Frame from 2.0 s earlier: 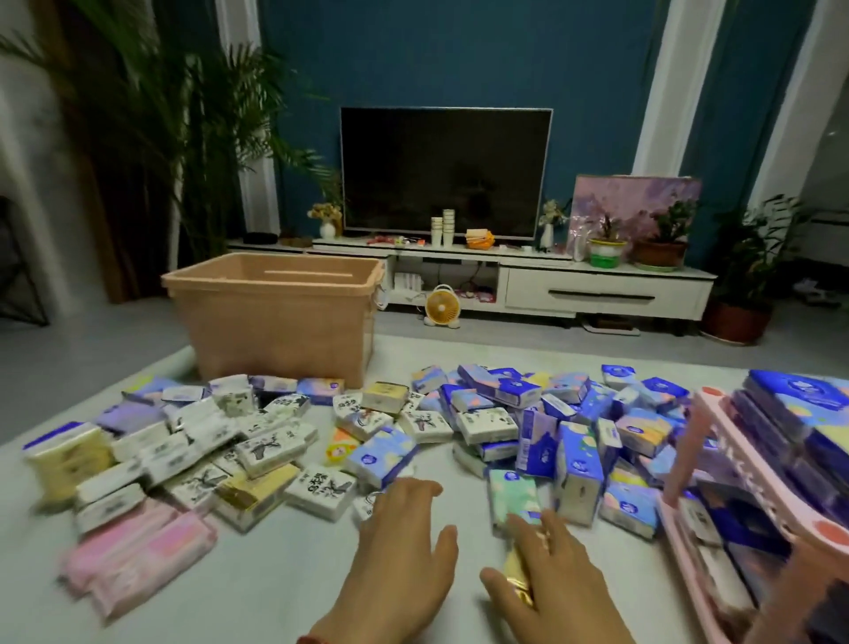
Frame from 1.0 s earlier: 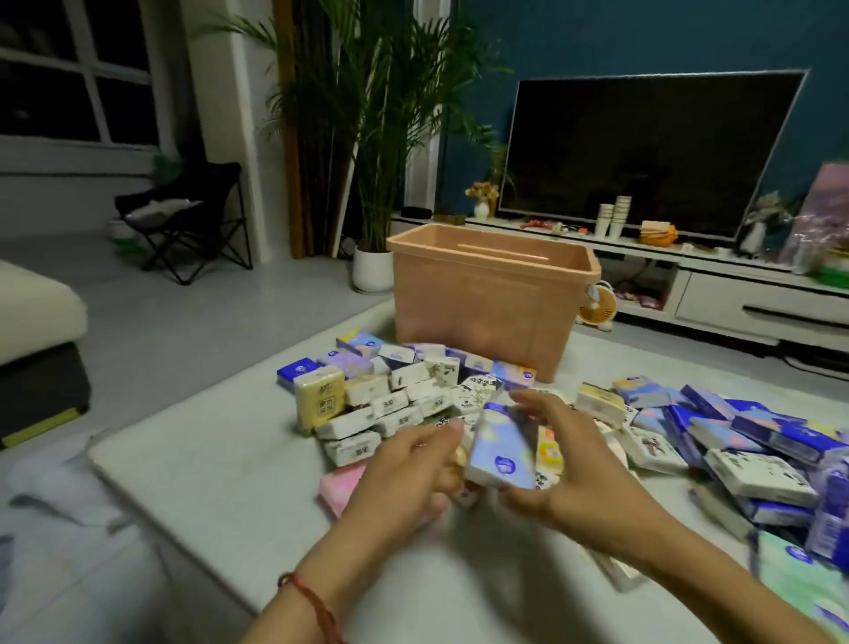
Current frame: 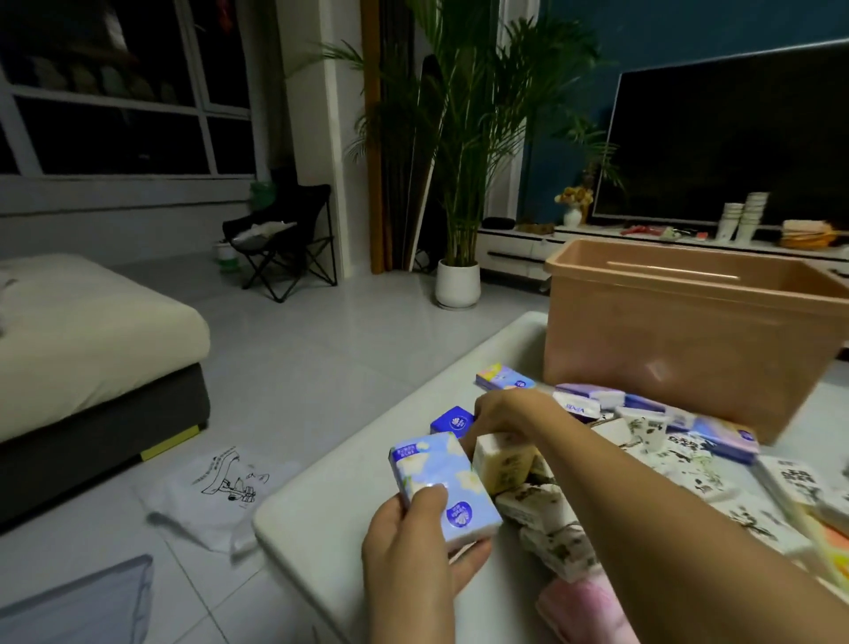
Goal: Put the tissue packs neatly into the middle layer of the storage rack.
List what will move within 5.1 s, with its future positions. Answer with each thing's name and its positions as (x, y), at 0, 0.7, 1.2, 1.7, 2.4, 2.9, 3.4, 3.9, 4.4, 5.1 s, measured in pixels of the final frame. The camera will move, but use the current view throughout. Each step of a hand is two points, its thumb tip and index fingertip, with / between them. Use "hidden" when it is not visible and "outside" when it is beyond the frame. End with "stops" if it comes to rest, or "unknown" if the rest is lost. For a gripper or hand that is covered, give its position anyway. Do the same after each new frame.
light blue and yellow tissue pack: (444, 489) outside hidden hidden hidden hidden hidden hidden hidden hidden
dark blue and pastel tissue pack: (454, 425) outside hidden hidden hidden hidden hidden hidden hidden hidden
left hand: (445, 487)/(452, 485) outside unknown
right hand: (456, 438)/(478, 422) outside unknown

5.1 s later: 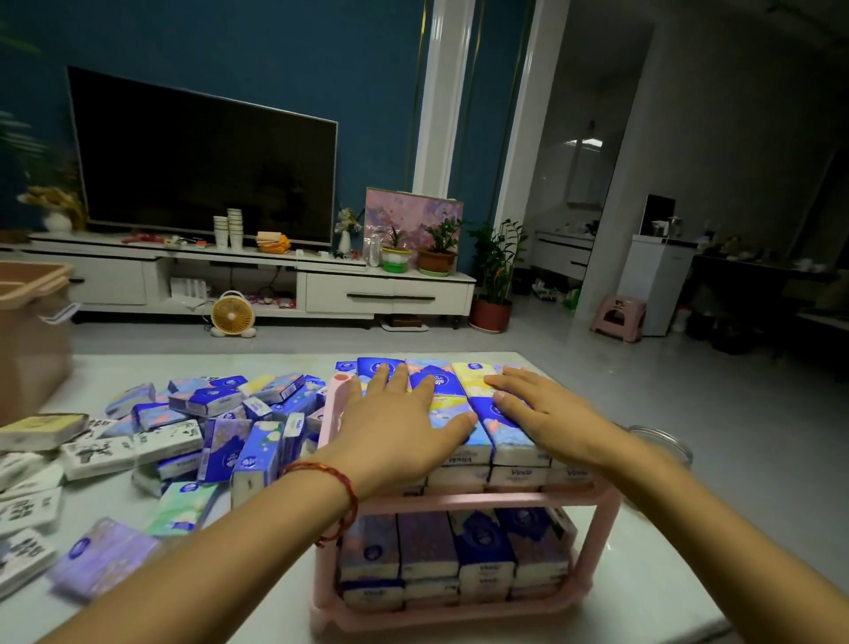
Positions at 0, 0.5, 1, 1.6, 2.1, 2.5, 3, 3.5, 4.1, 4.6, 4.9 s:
white tissue pack with black print: (19, 560) (19, 560) outside outside (31, 543) (297, 340) (359, 373) hidden hidden hidden hidden
white tissue pack with black print: (24, 513) (24, 513) (24, 513) outside outside outside (243, 403) (286, 390) (356, 385) (355, 407) (348, 407)
left hand: (470, 408)/(433, 362) (164, 459)/(181, 458) outside/(10, 505) outside outside outside (257, 437)/(233, 352) (261, 397)/(246, 371) (325, 397)/(336, 363) (307, 354)/(329, 346) (325, 357)/(353, 365)
right hand: (488, 390)/(479, 370) (280, 436)/(256, 383) (71, 589)/(66, 526) outside outside (278, 348)/(254, 315) (332, 367)/(347, 365) (330, 381)/(350, 387) (330, 381)/(302, 331) (303, 403)/(336, 360) (301, 437)/(323, 396)

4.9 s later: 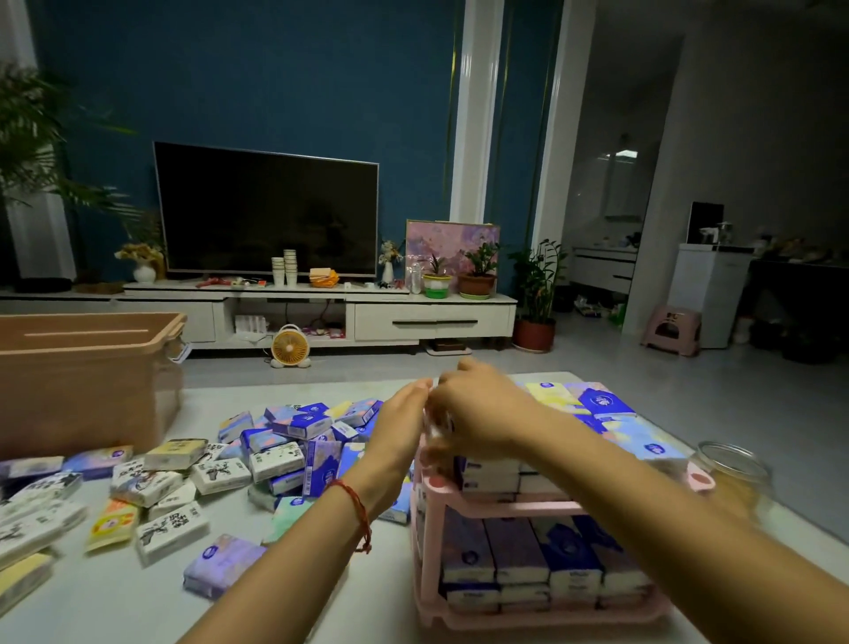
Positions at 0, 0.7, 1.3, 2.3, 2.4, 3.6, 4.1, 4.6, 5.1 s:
white tissue pack with black print: (276, 461) (276, 461) (276, 461) (265, 453) (222, 453) (549, 294) (709, 443) (719, 464) (655, 426)
white tissue pack with black print: (171, 532) (171, 532) (171, 532) (171, 532) (171, 532) (254, 459) (429, 469) (355, 429) (634, 391)
left hand: (427, 379)/(450, 384) (464, 379)/(444, 367) (409, 365)/(395, 368) (121, 554)/(133, 534) (126, 546)/(123, 513) (328, 469)/(294, 453) (492, 460)/(420, 455) (401, 404)/(372, 417) (680, 407)/(653, 342)
right hand: (415, 445)/(425, 412) (605, 386)/(605, 384) (604, 376)/(616, 339) (241, 472)/(238, 441) (195, 472)/(191, 452) (532, 321)/(585, 263) (724, 428)/(745, 460) (725, 439)/(714, 445) (650, 423)/(665, 393)

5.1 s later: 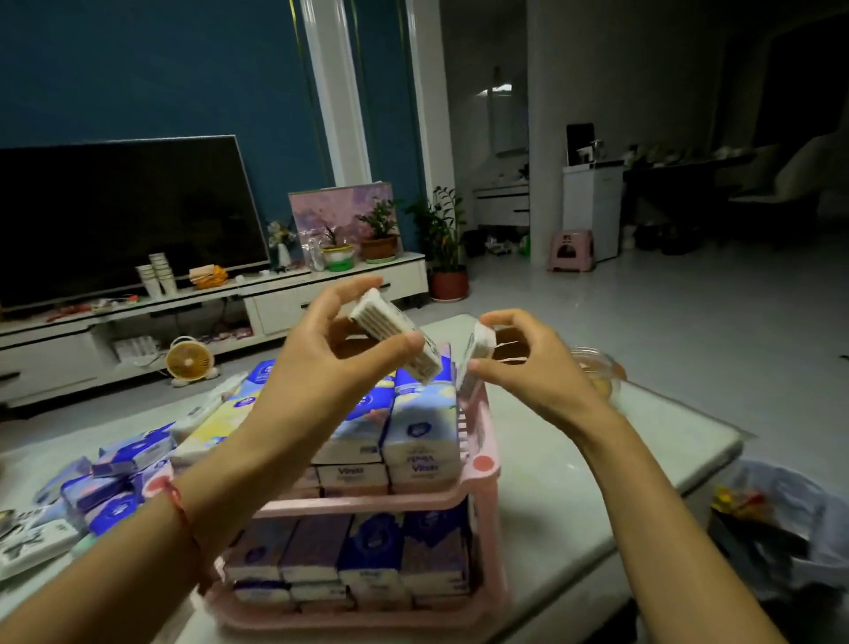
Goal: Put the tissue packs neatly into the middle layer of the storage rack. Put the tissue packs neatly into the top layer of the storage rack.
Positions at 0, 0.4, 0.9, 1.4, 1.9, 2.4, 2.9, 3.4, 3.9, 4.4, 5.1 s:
white tissue pack with black print: (395, 333) (457, 368) (471, 394) (479, 385) (473, 387) (465, 390) (465, 390) (465, 390) (465, 390) (465, 390) hidden
lavender floral tissue pack: (164, 492) (164, 492) (164, 492) (164, 492) (164, 492) (164, 492) (164, 492) (164, 492) (164, 492) (164, 492) (149, 502)
left hand: (431, 341)/(405, 274) (474, 388)/(474, 312) (490, 394)/(494, 327) (505, 401)/(503, 354) (495, 436)/(496, 356) (218, 372)/(224, 376) (216, 395)/(279, 448) (241, 356)/(237, 385) (242, 357)/(203, 390) outside outside/(28, 606)
right hand: (465, 357)/(475, 322) (461, 383)/(454, 338) (532, 358)/(502, 342) (490, 363)/(476, 335) (460, 351)/(466, 337) (466, 354)/(487, 344) (469, 330)/(443, 358) (428, 341)/(435, 338) (428, 349)/(447, 333) outside (130, 521)/(135, 458)

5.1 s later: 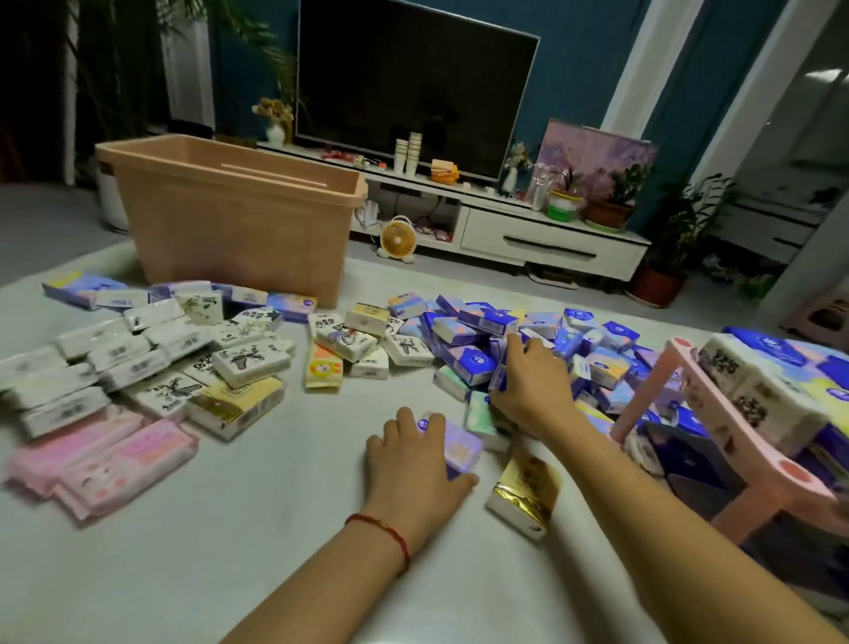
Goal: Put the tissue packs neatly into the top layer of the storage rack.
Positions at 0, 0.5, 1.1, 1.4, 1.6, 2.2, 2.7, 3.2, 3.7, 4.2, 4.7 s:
lavender floral tissue pack: (451, 445) (487, 445) (800, 325) (770, 344) (779, 344) stops
lavender floral tissue pack: (504, 372) (774, 354) outside outside outside stops
lavender floral tissue pack: hidden (508, 357) (508, 357) (508, 357) (508, 357) (508, 357) (508, 357) (499, 355) (467, 362) (646, 301) outside
dark blue and lavender tissue pack: (472, 364) (472, 364) (472, 364) (472, 364) (472, 364) (472, 364) (472, 364) (472, 364) (520, 371) (659, 391) outside
left hand: (469, 459)/(439, 406) (551, 508)/(514, 407) outside/(848, 310) (820, 365)/(835, 332) (837, 375)/(848, 341) outside/(820, 254) (447, 416)/(465, 400) (424, 391)/(436, 377) (487, 415)/(452, 307) (708, 356)/(610, 255) outside/(847, 280)
right hand: (494, 380)/(510, 329) (839, 405)/(828, 257) outside outside outside outside (473, 409)/(482, 365) (437, 371)/(479, 337) (465, 365)/(455, 357) (652, 388)/(640, 308) outside

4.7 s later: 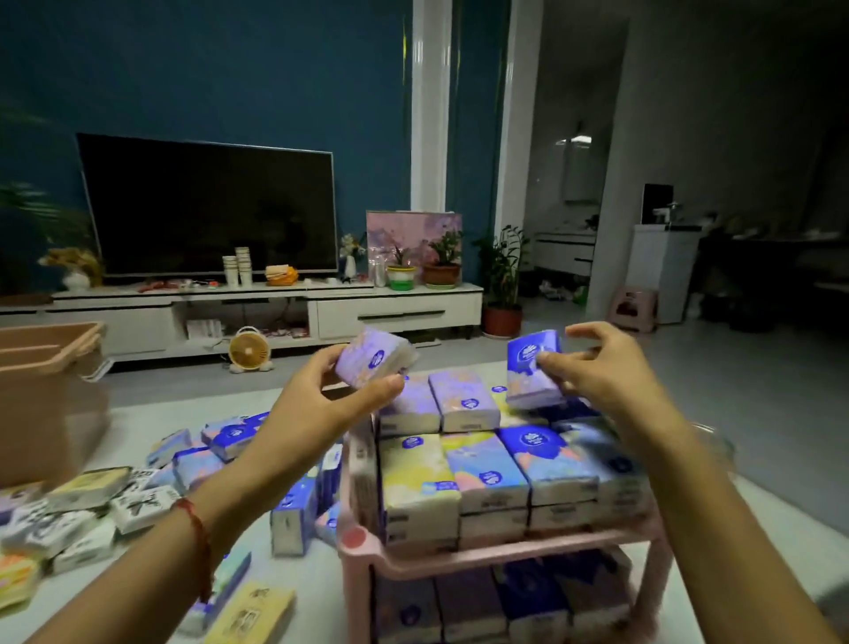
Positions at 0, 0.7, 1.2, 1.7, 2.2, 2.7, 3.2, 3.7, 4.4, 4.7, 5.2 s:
lavender floral tissue pack: (374, 359) (514, 336) (575, 378) (560, 380) stops
dark blue and lavender tissue pack: (533, 368) (522, 388) stops
dark blue and pastel tissue pack: hidden hidden hidden hidden hidden (198, 446) (178, 450) (163, 453) (508, 368) (510, 438) (500, 451)
light blue and orange tissue pack: (196, 466) (196, 466) (196, 466) (196, 466) (196, 466) (196, 466) (196, 466) (154, 488) (387, 426) (428, 450) (427, 449)
left hand: (415, 384)/(385, 350) (551, 385)/(499, 291) (496, 406)/(485, 365) (466, 399)/(450, 351) (443, 379)/(441, 341) (165, 559)/(186, 543) (80, 588)/(96, 560) (99, 522)/(36, 440) (366, 511)/(330, 376) (420, 511)/(411, 399) (427, 500)/(434, 430)
right hand: (534, 358)/(552, 337) (514, 328)/(509, 316) (576, 364)/(583, 367) (514, 381)/(508, 341) (509, 371)/(504, 336) (143, 639)/(139, 617) (167, 478)/(197, 409) (136, 457)/(142, 445) (498, 357)/(508, 334) (488, 407)/(486, 392) (484, 468)/(482, 410)

